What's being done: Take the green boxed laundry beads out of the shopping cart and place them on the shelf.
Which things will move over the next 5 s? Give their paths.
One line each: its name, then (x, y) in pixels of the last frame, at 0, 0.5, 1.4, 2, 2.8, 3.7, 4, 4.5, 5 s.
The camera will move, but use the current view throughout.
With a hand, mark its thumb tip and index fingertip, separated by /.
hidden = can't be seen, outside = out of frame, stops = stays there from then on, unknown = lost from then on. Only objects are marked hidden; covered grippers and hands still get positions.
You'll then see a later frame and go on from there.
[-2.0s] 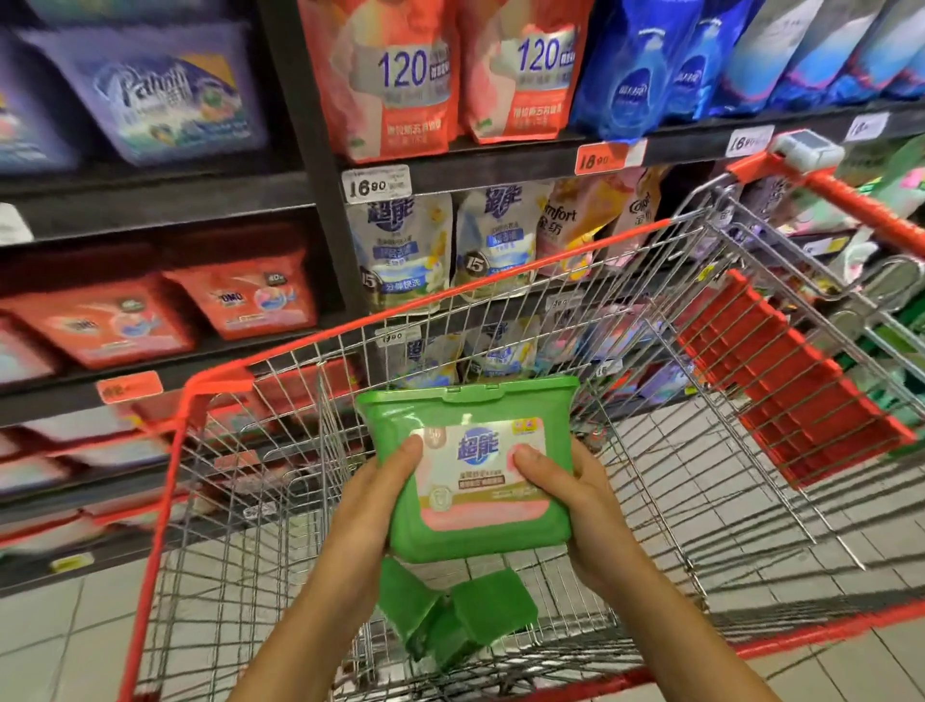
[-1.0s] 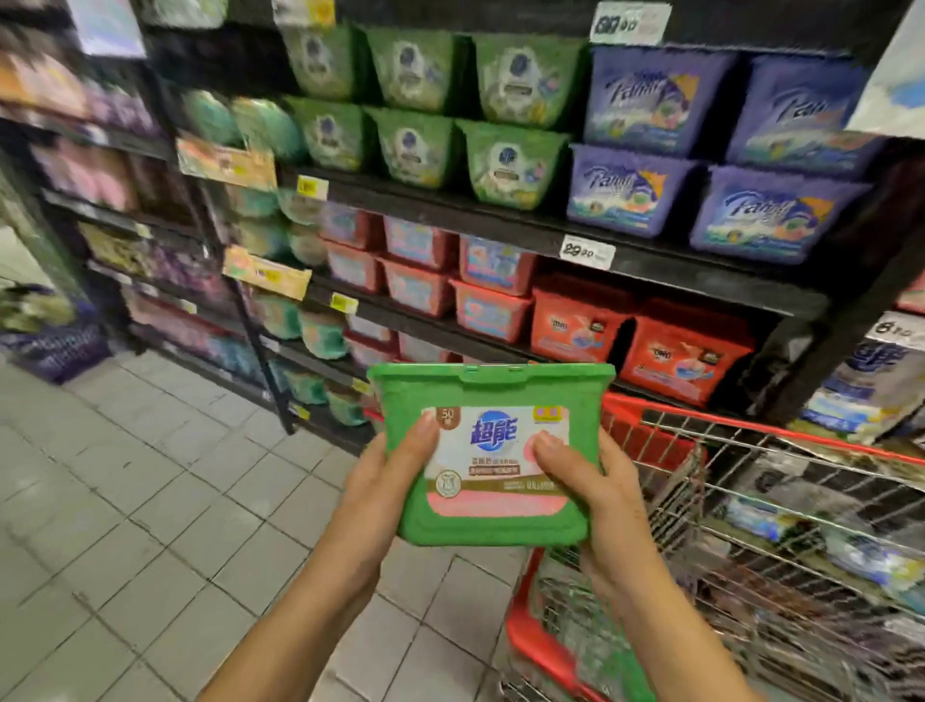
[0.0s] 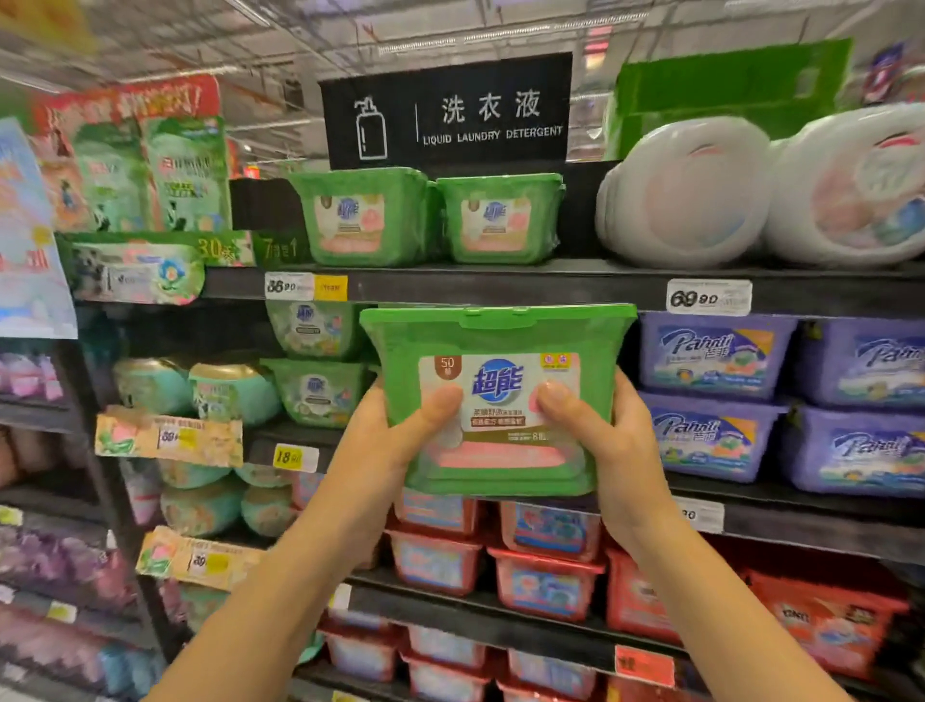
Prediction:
green laundry bead box with pink label: (499, 400) (477, 223) (484, 218) (485, 215) hidden hidden hidden hidden hidden
left hand: (467, 395)/(455, 363) (442, 211)/(437, 197) (457, 214)/(430, 208) (432, 228)/(425, 211) outside unknown
right hand: (542, 395)/(548, 358) (504, 224)/(522, 197) (504, 222)/(544, 209) (537, 227)/(556, 204) outside unknown

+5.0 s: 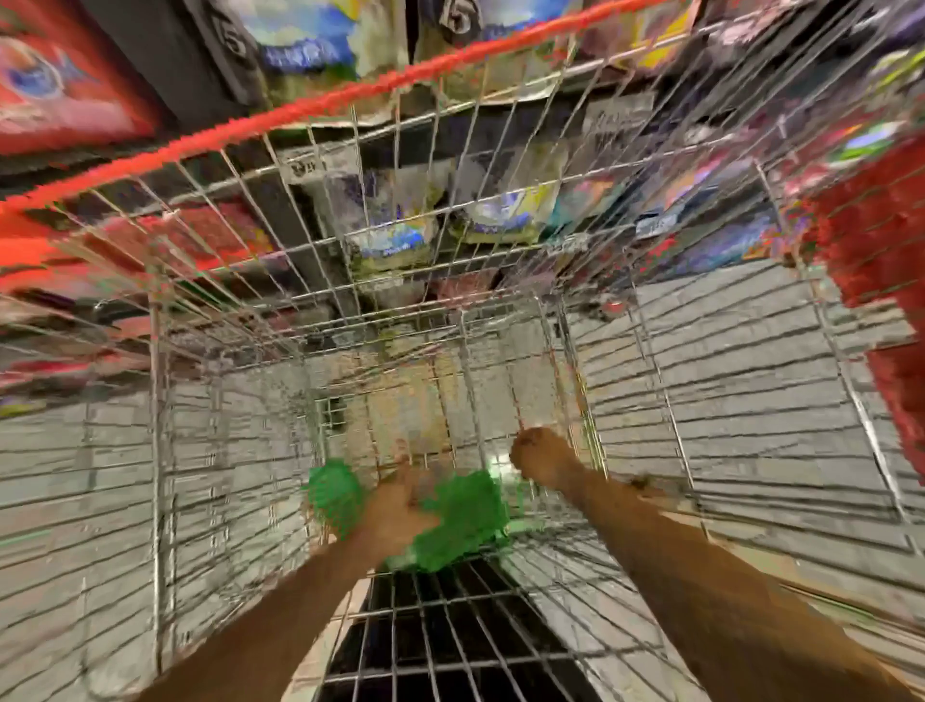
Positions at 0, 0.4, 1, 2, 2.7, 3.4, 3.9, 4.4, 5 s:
green laundry bead box with pink label: (460, 520) (455, 523) (472, 478) (466, 402) (337, 440) (349, 495) outside outside hidden
left hand: (437, 513)/(425, 474) (440, 563)/(431, 478) (466, 521)/(441, 441) (461, 478)/(417, 373) (278, 590)/(332, 427) (158, 597)/(258, 493) outside unknown
right hand: (517, 451)/(514, 452) (482, 517)/(479, 505) (521, 440)/(525, 447) (441, 468)/(550, 366) (451, 485)/(498, 370) (378, 597)/(407, 447) outside unknown

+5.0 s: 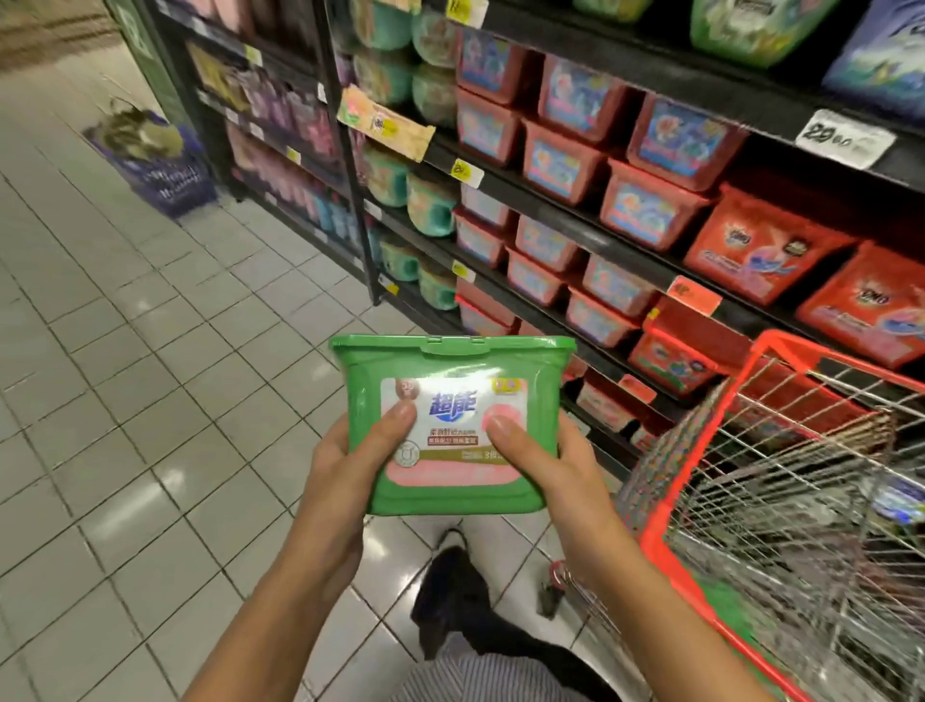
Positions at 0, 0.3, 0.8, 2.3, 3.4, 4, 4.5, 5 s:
green laundry bead box with pink label: (452, 424) (429, 273) (434, 102) outside outside outside stops
left hand: (415, 412)/(425, 401) (393, 257)/(407, 262) (415, 109)/(425, 111) outside outside outside outside outside
right hand: (493, 427)/(489, 400) (462, 273)/(465, 263) (464, 119)/(476, 120) outside outside outside outside outside

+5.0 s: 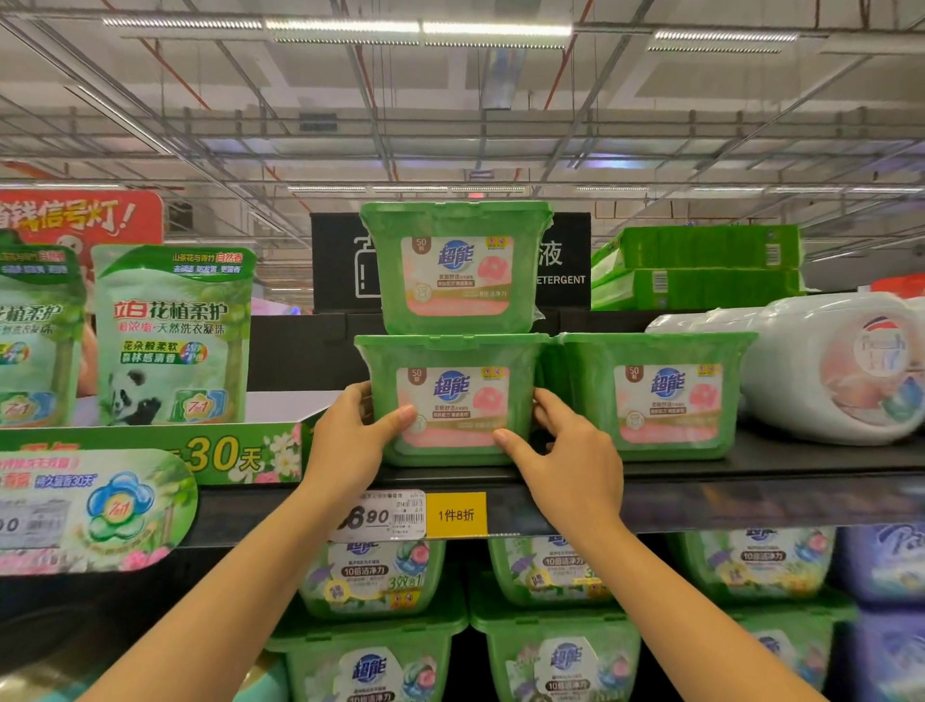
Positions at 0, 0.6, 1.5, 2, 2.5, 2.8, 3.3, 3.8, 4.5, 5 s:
left hand: (410, 407)/(387, 382) (415, 406)/(402, 386) outside unknown
right hand: (496, 422)/(535, 377) (504, 427)/(534, 386) outside unknown

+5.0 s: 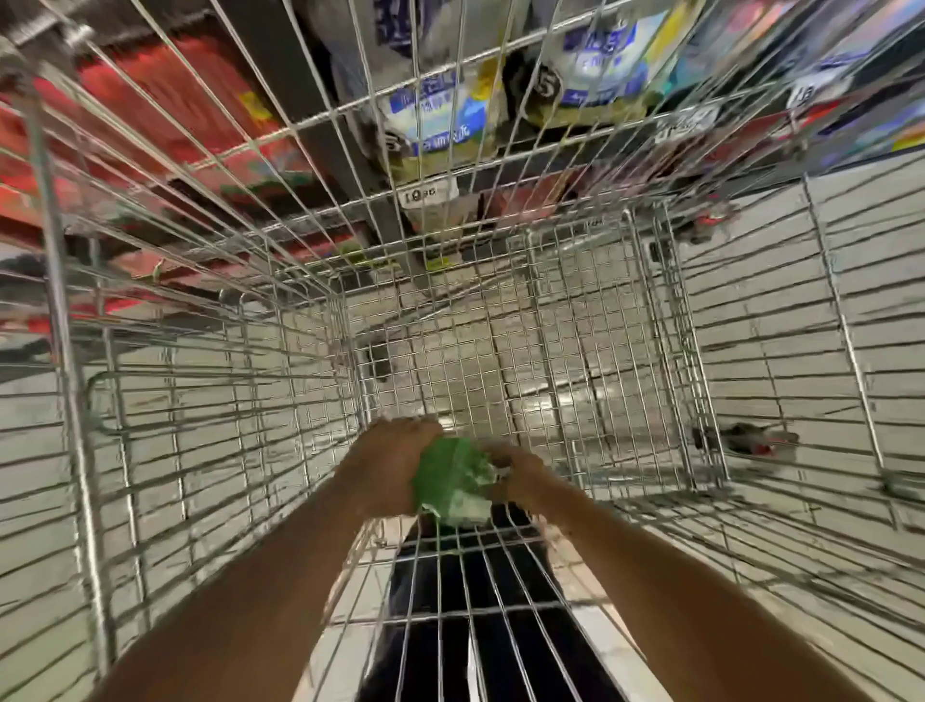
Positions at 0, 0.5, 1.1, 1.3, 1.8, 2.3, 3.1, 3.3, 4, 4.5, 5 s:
green laundry bead box with pink label: (455, 481) (556, 440) hidden hidden hidden hidden hidden hidden hidden hidden hidden
left hand: (432, 489)/(445, 442) (528, 489)/(527, 405) unknown
right hand: (479, 493)/(477, 455) (632, 415)/(629, 351) unknown

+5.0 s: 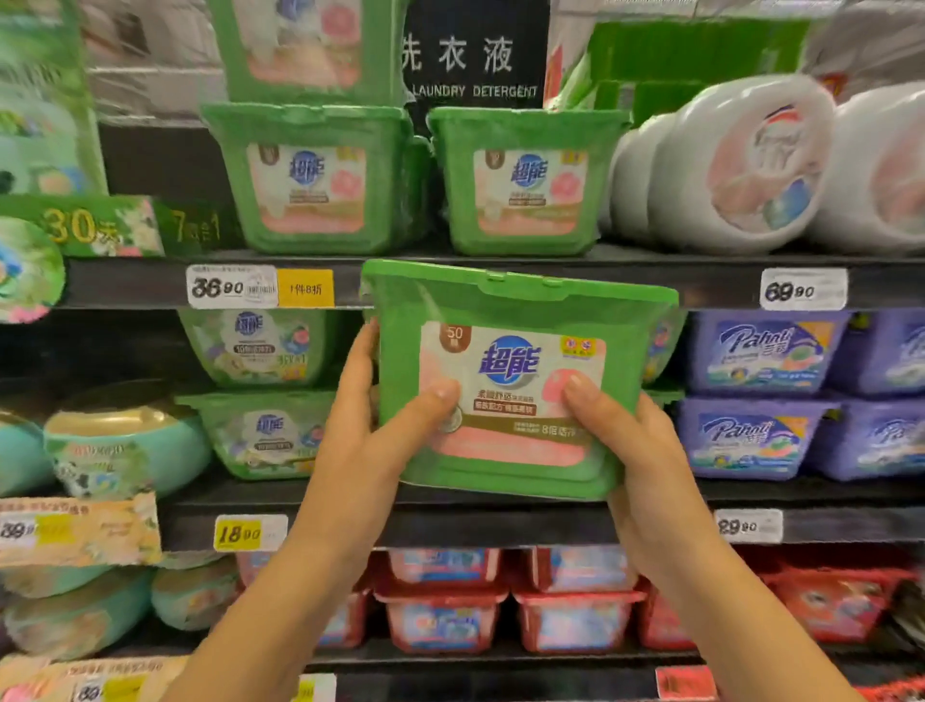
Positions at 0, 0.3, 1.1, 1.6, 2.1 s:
green laundry bead box with pink label: (512, 379) (547, 223) (564, 15) (539, 30) (542, 23)
left hand: (449, 400)/(414, 315) (484, 226)/(428, 144) (535, 16)/outside (507, 43)/(482, 24) (484, 201)/(437, 166)
right hand: (569, 392)/(546, 357) (605, 223)/(586, 204) (606, 8)/(599, 18) (576, 30)/(570, 40) (582, 184)/(599, 160)

